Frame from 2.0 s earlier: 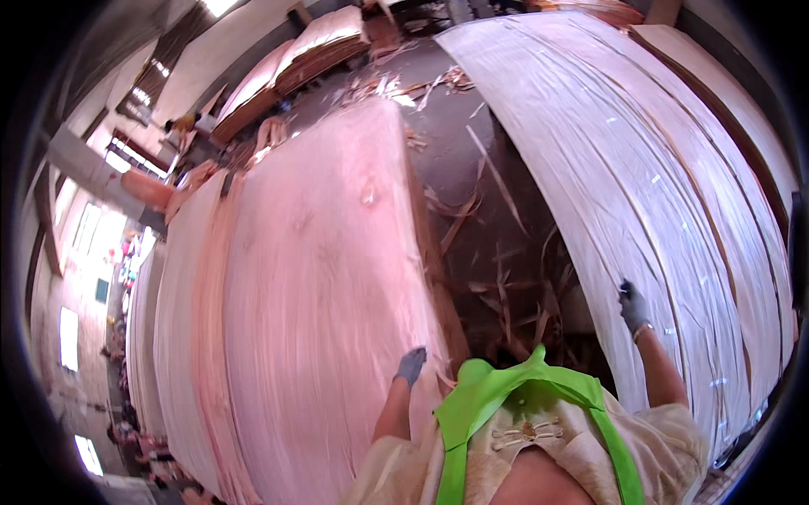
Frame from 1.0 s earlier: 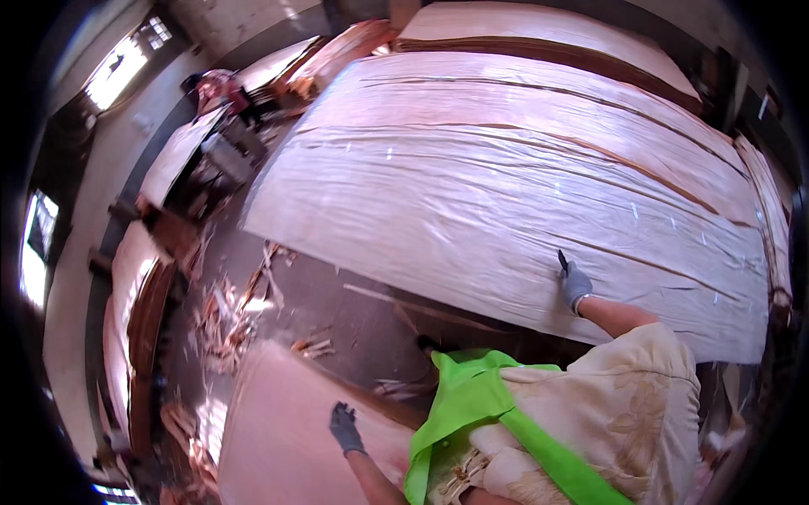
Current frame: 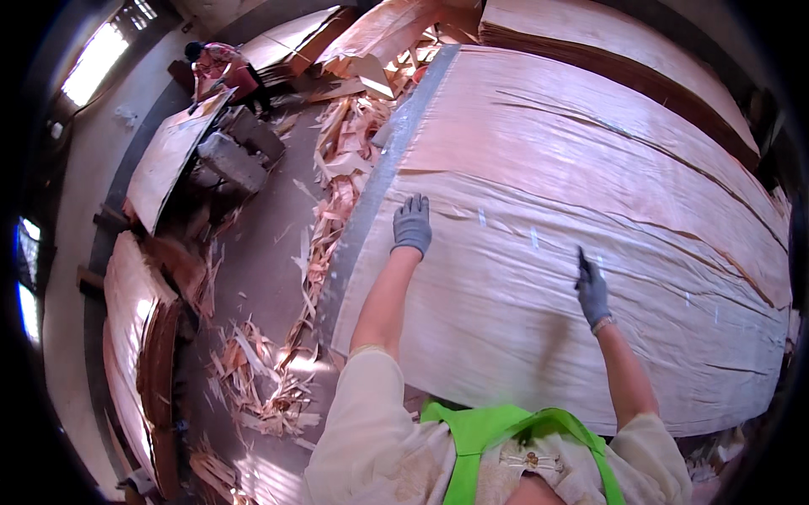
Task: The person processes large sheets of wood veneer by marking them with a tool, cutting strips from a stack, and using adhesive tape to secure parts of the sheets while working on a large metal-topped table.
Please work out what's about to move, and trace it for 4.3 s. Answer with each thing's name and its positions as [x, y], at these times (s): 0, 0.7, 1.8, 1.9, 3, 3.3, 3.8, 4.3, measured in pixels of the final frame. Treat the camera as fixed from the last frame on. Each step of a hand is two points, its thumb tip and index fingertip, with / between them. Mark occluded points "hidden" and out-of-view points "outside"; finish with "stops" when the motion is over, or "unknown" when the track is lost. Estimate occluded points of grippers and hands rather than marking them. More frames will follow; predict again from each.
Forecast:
black utility knife: [583, 261] [411, 163] [571, 202] [570, 201] [688, 236] [695, 238] [739, 270] [744, 274]
left hand: [422, 215]/[423, 198] [410, 182]/[412, 170] [491, 189]/[488, 166] [515, 196]/[511, 169] [672, 233]/[672, 207] [680, 242]/[681, 223] [680, 239]/[681, 222] [735, 274]/[736, 258]
right hand: [582, 270]/[581, 264] [421, 166]/[423, 166] [581, 210]/[583, 211] [577, 209]/[580, 210] [692, 242]/[693, 240] [702, 247]/[699, 246] [742, 275]/[741, 274] [746, 280]/[744, 279]

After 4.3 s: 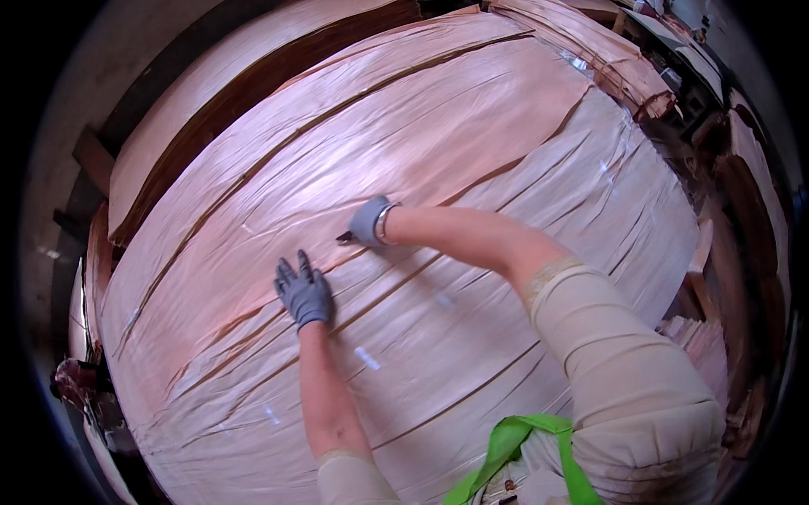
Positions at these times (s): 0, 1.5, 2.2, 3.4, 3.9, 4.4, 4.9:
black utility knife: [345, 237] [540, 112] [546, 108] [637, 176] [636, 173] [633, 172] [630, 169]
long narrow veneer strip: [263, 307] [263, 307] [263, 307] [263, 307] [355, 238] [401, 311] hidden
left hand: [315, 273]/[296, 254] [476, 172]/[460, 151] [543, 124]/[532, 108] [546, 124]/[538, 106] [413, 212]/[403, 206] [454, 386]/[432, 409] [584, 427]/[575, 435]
right hand: [354, 241]/[364, 233] [552, 111]/[549, 109] [557, 106]/[551, 106] [641, 170]/[640, 165] [641, 171]/[640, 167] [641, 168]/[639, 165] [635, 171]/[634, 164]

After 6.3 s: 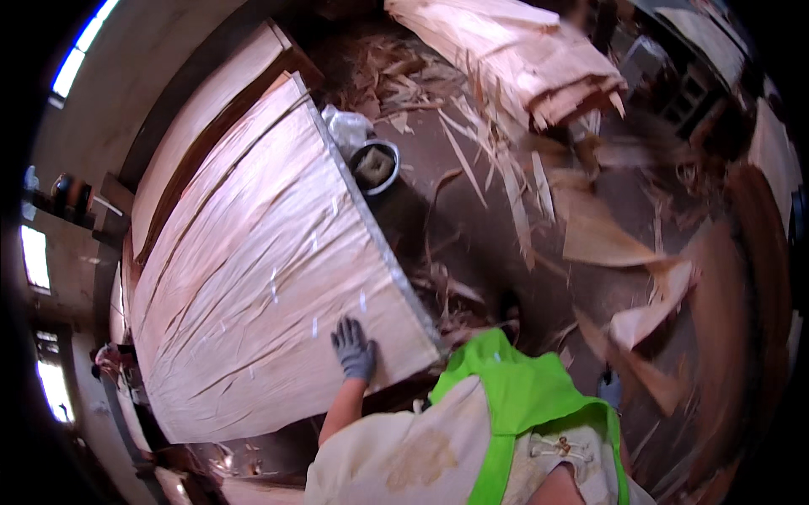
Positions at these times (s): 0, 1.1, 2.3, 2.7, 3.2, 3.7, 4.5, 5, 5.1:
black utility knife: [607, 375] [373, 111] hidden [440, 58] [461, 42] [400, 79] [385, 159] [385, 164] [378, 148]
long white tape strip: hidden hidden [413, 39] [438, 74] [453, 46] [403, 103] [478, 215] [517, 287] [559, 321]
left hand: [374, 338]/[355, 316] [399, 219]/[381, 210] [383, 90]/[381, 94] [425, 69]/[422, 74] [440, 39]/[421, 32] [398, 125]/[393, 126] [392, 189]/[392, 198] [596, 352]/[605, 352] [627, 371]/[635, 371]
right hand: [604, 376]/[607, 374] [374, 116]/[369, 113] outside [435, 60]/[440, 60] [450, 44]/[459, 48] [406, 82]/[412, 86] [382, 162]/[382, 167] [380, 158]/[377, 163] [378, 158]/[376, 162]

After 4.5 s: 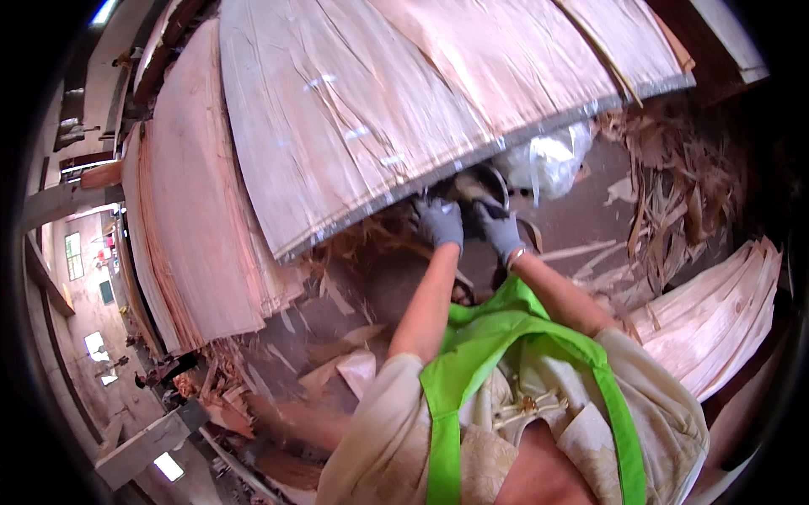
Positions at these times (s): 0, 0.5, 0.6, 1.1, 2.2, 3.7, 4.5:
black utility knife: [488, 208] [493, 200] [506, 201] [270, 331] [301, 159] [317, 58] [390, 22]
long white tape strip: [405, 296] [361, 303] [332, 329] [262, 325] [222, 196] [268, 119] [337, 73]
left hand: [459, 204]/[447, 203] [298, 355]/[298, 361] [287, 371]/[287, 375] [264, 326]/[260, 317] [200, 210]/[204, 210] [339, 9]/outside [379, 13]/[393, 14]
right hand: [481, 205]/[480, 200] [500, 195]/[498, 188] [490, 199]/[488, 193] [273, 328]/[256, 322] [299, 133]/[299, 135] [315, 54]/[318, 56] [378, 24]/[378, 28]

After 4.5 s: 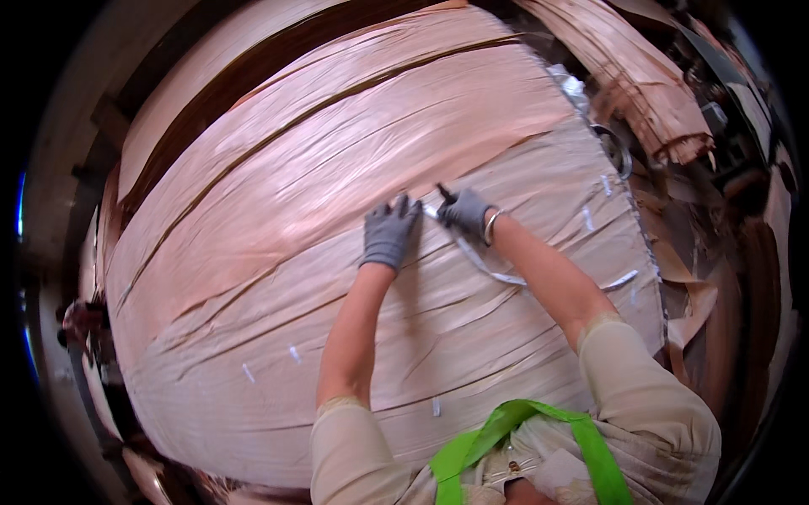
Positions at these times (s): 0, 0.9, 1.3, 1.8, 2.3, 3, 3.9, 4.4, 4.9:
black utility knife: [446, 196] [592, 126] [596, 132] [593, 147] [573, 159] [356, 227] [343, 272] [264, 314] [246, 262]
long white tape strip: [499, 275] [572, 212] [574, 214] [583, 223] [578, 230] [401, 279] [334, 273] [301, 363] [289, 315]
left hand: [413, 218]/[425, 200] [552, 131]/[554, 122] [565, 133]/[573, 126] [498, 118]/[505, 92] [539, 150]/[541, 147] [315, 260]/[303, 241] [330, 251]/[328, 229] [248, 306]/[234, 292] [236, 303]/[223, 279]
right hand: [443, 212]/[445, 217] [581, 124]/[581, 129] [579, 134]/[580, 141] [574, 138]/[571, 145] [557, 160]/[558, 166] [342, 241]/[349, 243] [336, 279]/[338, 274] [259, 320]/[263, 319] [245, 276]/[252, 278]

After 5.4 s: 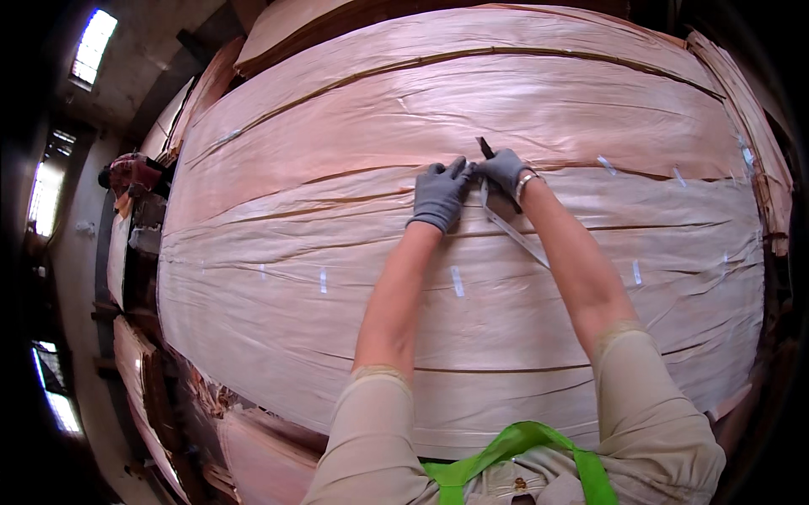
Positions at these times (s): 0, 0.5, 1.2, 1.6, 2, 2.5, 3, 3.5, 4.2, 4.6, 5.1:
black utility knife: [487, 153] [451, 210] [365, 161] [358, 184] [268, 217] [253, 189] [271, 198] [211, 231] [216, 213] [193, 240] [169, 248]
long white tape strip: [503, 225] [441, 201] [376, 219] [359, 203] [257, 209] [260, 230] [276, 232] [207, 226] [220, 247] [192, 234] [167, 252]
left hand: [463, 183]/[474, 165] [437, 184]/[445, 167] [336, 185]/[333, 160] [343, 187]/[349, 178] [332, 189]/[332, 163] [252, 206]/[249, 194] [252, 209]/[259, 200] [234, 217]/[236, 208] [211, 228]/[216, 218] [212, 227]/[217, 217] [173, 256]/[174, 251]
right hand: [476, 167]/[482, 174] [446, 211]/[448, 205] [353, 171]/[356, 178] [351, 193]/[363, 196] [265, 219]/[267, 215] [246, 197]/[250, 199] [264, 212]/[272, 213] [207, 234]/[210, 232] [214, 221]/[217, 225] [192, 243]/[195, 239] [166, 251]/[169, 252]

